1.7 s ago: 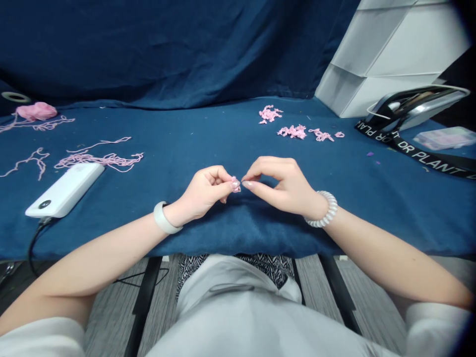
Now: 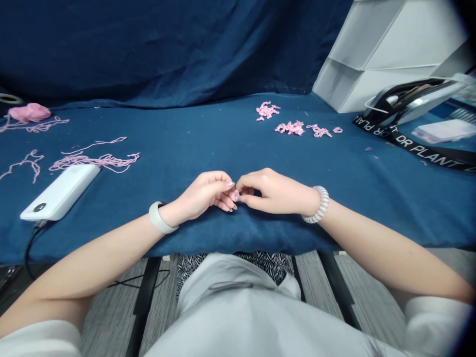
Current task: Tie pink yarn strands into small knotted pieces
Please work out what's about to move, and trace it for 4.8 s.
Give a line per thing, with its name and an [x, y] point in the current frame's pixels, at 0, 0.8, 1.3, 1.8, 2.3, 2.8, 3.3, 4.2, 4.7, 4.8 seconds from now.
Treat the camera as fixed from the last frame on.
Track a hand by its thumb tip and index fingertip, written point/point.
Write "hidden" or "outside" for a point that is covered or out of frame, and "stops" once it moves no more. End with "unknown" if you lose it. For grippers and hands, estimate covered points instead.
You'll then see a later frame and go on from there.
small knotted pink yarn piece: [235, 195] [236, 200] [241, 192] [244, 196] [244, 198] [245, 204] stops
left hand: [240, 186]/[232, 190] [237, 180]/[232, 181] [239, 190]/[240, 184] [236, 197]/[238, 196] [236, 199]/[235, 200] [235, 208]/[235, 204] [238, 210]/[240, 208] [238, 212]/[237, 208] stops
right hand: [246, 198]/[239, 199] [241, 201]/[245, 207] [244, 192]/[252, 195] [245, 195]/[253, 197] [246, 196]/[252, 197] [246, 198]/[248, 198] stops

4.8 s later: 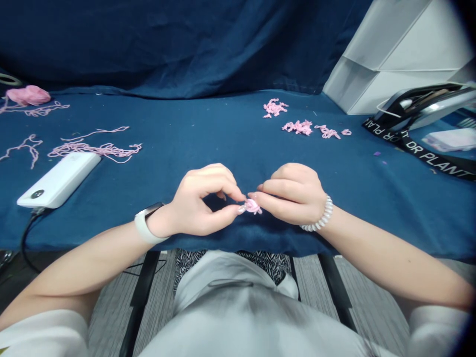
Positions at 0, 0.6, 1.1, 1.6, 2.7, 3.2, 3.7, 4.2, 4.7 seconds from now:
small knotted pink yarn piece: [252, 206] [252, 206] [250, 205] [247, 193] [246, 180] stops
left hand: [247, 209]/[242, 204] [247, 206]/[247, 207] [242, 203]/[244, 208] [242, 191]/[239, 194] [243, 178]/[235, 182] [240, 183]/[236, 166] [238, 181]/[236, 180] [240, 178]/[235, 180] [247, 176]/[239, 184]
right hand: [254, 197]/[255, 199] [252, 197]/[256, 199] [251, 197]/[255, 198] [251, 200]/[253, 196] [248, 187]/[254, 195] [251, 184]/[256, 192] [248, 183]/[251, 193] [249, 177]/[249, 189] [237, 185]/[242, 185]

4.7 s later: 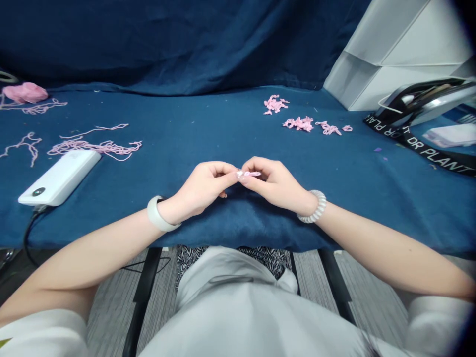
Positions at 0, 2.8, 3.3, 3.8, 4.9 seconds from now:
pink yarn strand: hidden [111, 143] [126, 127] [171, 81] [249, 146]
left hand: [248, 172]/[240, 181] [123, 144]/[111, 149] unknown

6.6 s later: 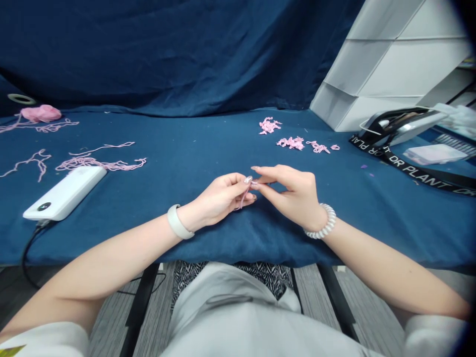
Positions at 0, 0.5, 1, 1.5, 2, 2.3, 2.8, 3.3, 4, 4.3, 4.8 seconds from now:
pink yarn strand: [243, 197] [251, 184] [253, 184] [254, 183] [255, 182] [256, 183] [254, 184] [255, 185] [259, 184] [269, 174] [267, 175]
left hand: [256, 179]/[250, 187] [256, 182]/[249, 190] [257, 187]/[251, 190] [259, 189]/[251, 196] [261, 188]/[254, 195] [262, 189]/[254, 195] [259, 187]/[251, 193] [260, 185]/[252, 194] [261, 189]/[258, 195] [259, 192]/[262, 190] [250, 186]/[252, 189]
right hand: [257, 185]/[250, 173] [260, 186]/[249, 176] [260, 185]/[253, 174] [256, 185]/[257, 166] [258, 184]/[259, 166] [261, 178]/[259, 165] [256, 181]/[253, 180] [256, 179]/[254, 179] [261, 174]/[261, 178] [284, 151]/[288, 157] [293, 138]/[298, 147]

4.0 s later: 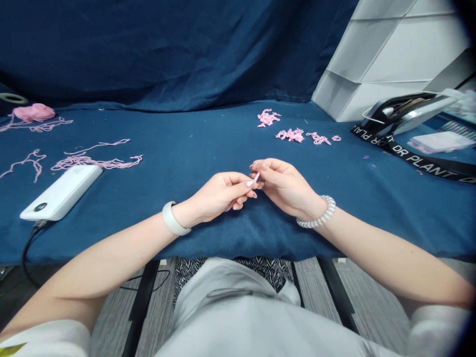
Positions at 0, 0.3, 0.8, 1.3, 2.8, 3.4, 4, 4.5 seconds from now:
pink yarn strand: [256, 178] [266, 168] [264, 169] [261, 168] [250, 179] [248, 184] [246, 189] [246, 187]
left hand: [257, 184]/[255, 190] [256, 187]/[259, 184] [247, 181]/[249, 184] [242, 178]/[242, 182] [251, 181]/[251, 176] [248, 171]/[246, 183] [247, 171]/[248, 187] [249, 170]/[244, 185]
right hand: [257, 168]/[258, 173] [281, 143]/[286, 150] [291, 129]/[296, 139] [291, 131]/[296, 139] [256, 169]/[257, 171] [250, 172]/[255, 178] [245, 176]/[249, 182] [247, 174]/[251, 179]

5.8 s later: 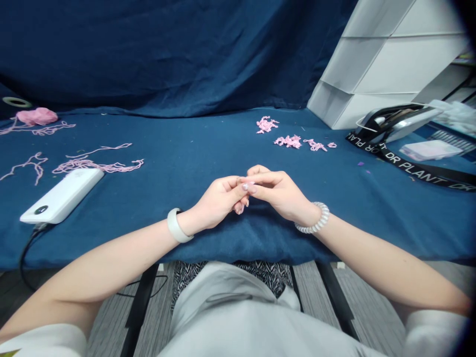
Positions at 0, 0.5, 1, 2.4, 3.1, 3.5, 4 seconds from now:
pink yarn strand: [245, 187] [246, 186] [247, 194] [256, 184] [254, 189] [257, 186] [248, 177]
left hand: [254, 183]/[248, 193] [253, 180]/[244, 196] [254, 201]/[256, 202] [248, 196]/[251, 200] [251, 208]/[256, 208] [249, 195]/[260, 196] [248, 180]/[248, 173]
right hand: [245, 192]/[240, 183] [245, 187]/[246, 187] [244, 182]/[251, 190] [254, 165]/[258, 174] [245, 181]/[252, 188] [247, 180]/[251, 184] [250, 174]/[251, 179]

